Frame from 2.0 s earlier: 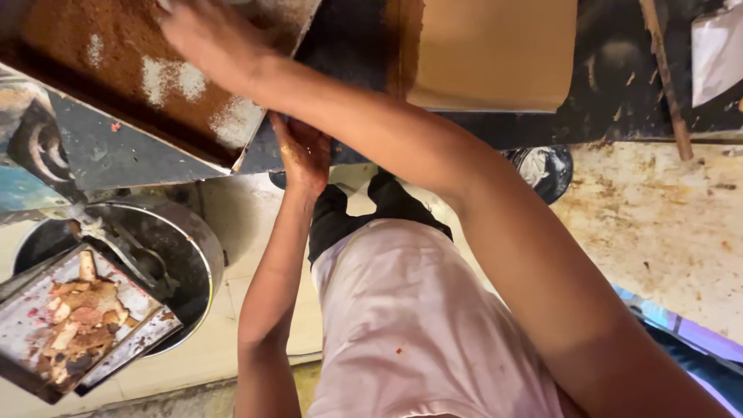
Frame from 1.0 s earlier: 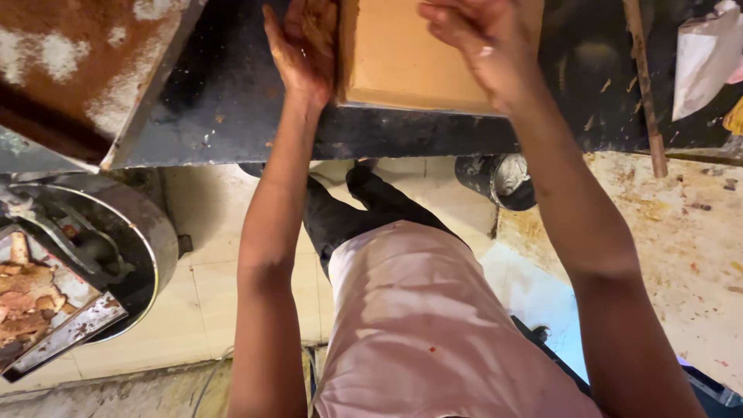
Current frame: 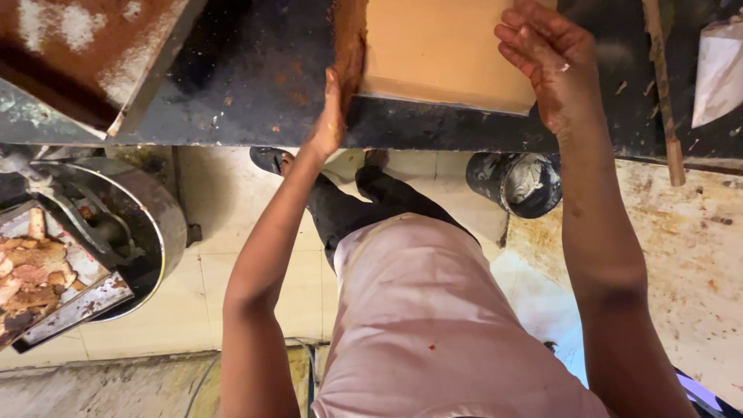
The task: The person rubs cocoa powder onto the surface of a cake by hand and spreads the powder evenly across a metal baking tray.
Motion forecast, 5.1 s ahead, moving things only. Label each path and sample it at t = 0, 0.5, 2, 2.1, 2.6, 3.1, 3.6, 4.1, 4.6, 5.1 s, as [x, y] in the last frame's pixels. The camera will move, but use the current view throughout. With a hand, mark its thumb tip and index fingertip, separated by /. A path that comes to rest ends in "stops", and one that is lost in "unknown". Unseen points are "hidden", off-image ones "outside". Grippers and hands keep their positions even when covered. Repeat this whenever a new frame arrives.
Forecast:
rectangular tan frosted cake on a board: [443, 49] [443, 49] [443, 49] [443, 49] [443, 49] [580, 27] [575, 26] [559, 23] [531, 20] [521, 52]
left hand: [326, 72]/[350, 63] outside [260, 24]/[283, 11] [263, 26]/[290, 13] [341, 0]/[367, 1] outside outside outside [359, 41]/[391, 26] outside
right hand: [524, 32]/[520, 12] [538, 52]/[539, 29] [344, 83]/[391, 67] [336, 92]/[366, 65] [478, 91]/[480, 86] [587, 71]/[574, 81] [562, 64]/[557, 67] [552, 93]/[542, 96] [582, 27]/[571, 47] [577, 104]/[555, 118]

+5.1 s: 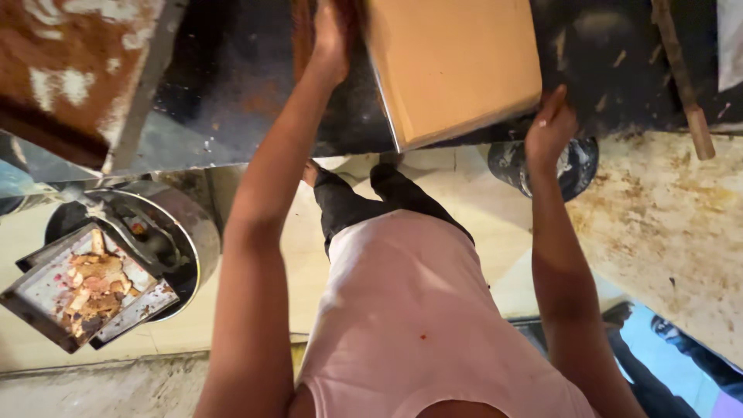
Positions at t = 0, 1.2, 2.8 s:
rectangular tan frosted cake on a board: [453, 60] [465, 28] [465, 28]
left hand: outside [147, 120]/[223, 111] outside
right hand: [559, 93]/[541, 110] outside outside

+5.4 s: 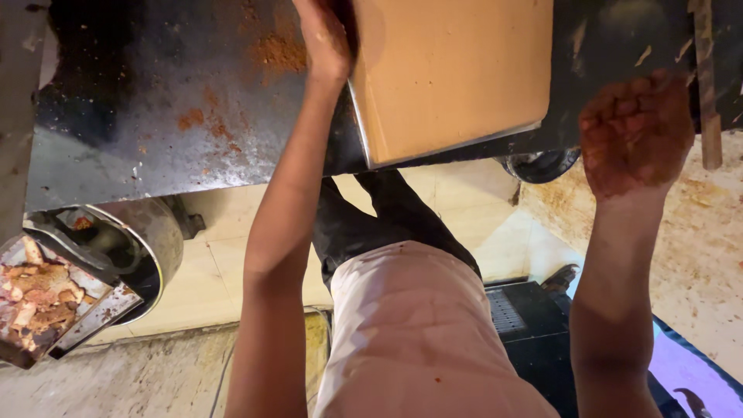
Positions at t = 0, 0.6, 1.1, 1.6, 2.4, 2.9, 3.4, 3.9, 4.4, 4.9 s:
right hand: [680, 83]/[652, 97] [692, 80]/[658, 94] [683, 81]/[654, 102] [679, 96]/[654, 109] [592, 72]/[549, 66] [521, 77]/[503, 67] unknown

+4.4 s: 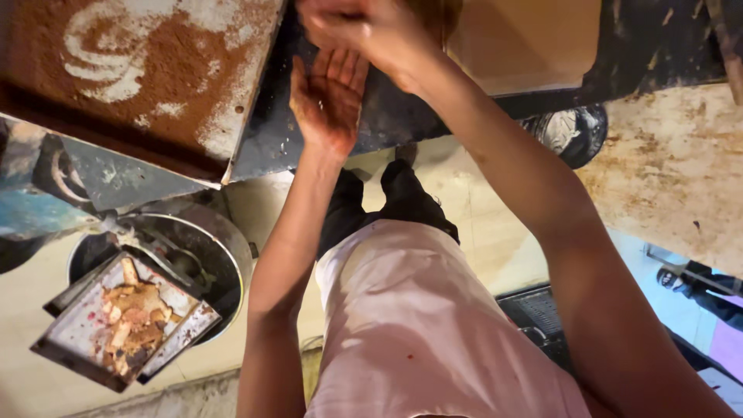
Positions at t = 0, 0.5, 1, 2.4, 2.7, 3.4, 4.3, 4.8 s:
left hand: [294, 63]/[333, 40] [345, 47]/[374, 22] [372, 27]/[405, 7] [307, 100]/[312, 73] [279, 118]/[293, 98] [292, 97]/[323, 64] [312, 28]/outside [337, 58]/[365, 30]
right hand: [317, 28]/[317, 30] [481, 29]/[466, 23] [647, 22]/[633, 4] [267, 74]/[261, 62] unknown

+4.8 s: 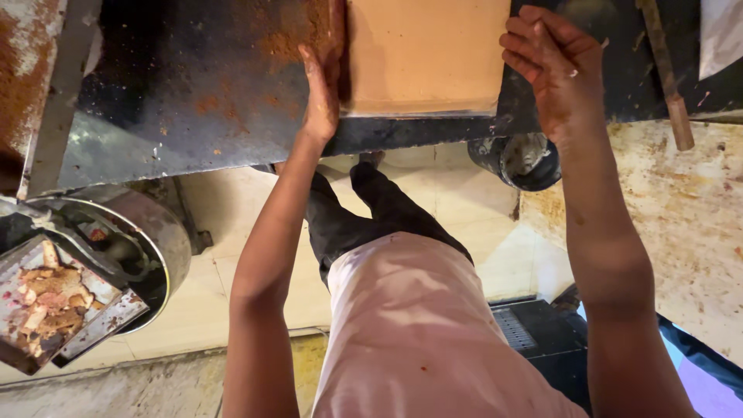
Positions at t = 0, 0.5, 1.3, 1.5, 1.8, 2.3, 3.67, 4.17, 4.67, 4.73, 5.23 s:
rectangular tan frosted cake on a board: [424, 53] [424, 53] [424, 53] [424, 53] [424, 53] [424, 53] [424, 53] [466, 34] [431, 56] [430, 53] [405, 12]
left hand: [301, 53]/[340, 25] [320, 104]/[335, 66] [302, 54]/[326, 44] [311, 66]/[320, 43] [237, 20]/outside [249, 32]/outside [317, 115]/[356, 115] [320, 115]/[365, 88] [274, 44]/[300, 33] [274, 32]/[295, 22] [253, 50]/[250, 17]
right hand: [539, 30]/[529, 13] [536, 37]/[526, 20] [536, 63]/[528, 50] [478, 102]/[472, 90] [387, 123]/[428, 110] [315, 81]/[342, 52] unknown

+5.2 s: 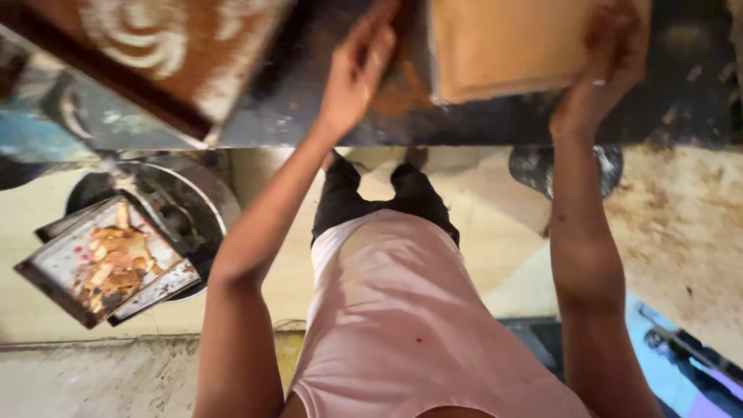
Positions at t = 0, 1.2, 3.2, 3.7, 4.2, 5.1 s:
left hand: [380, 41]/[380, 13] [165, 70]/[104, 54] unknown
right hand: [612, 21]/[607, 7] [150, 48]/outside [611, 84]/[593, 77] [650, 85]/[626, 86] [640, 79]/[622, 80] [616, 74]/[592, 77]

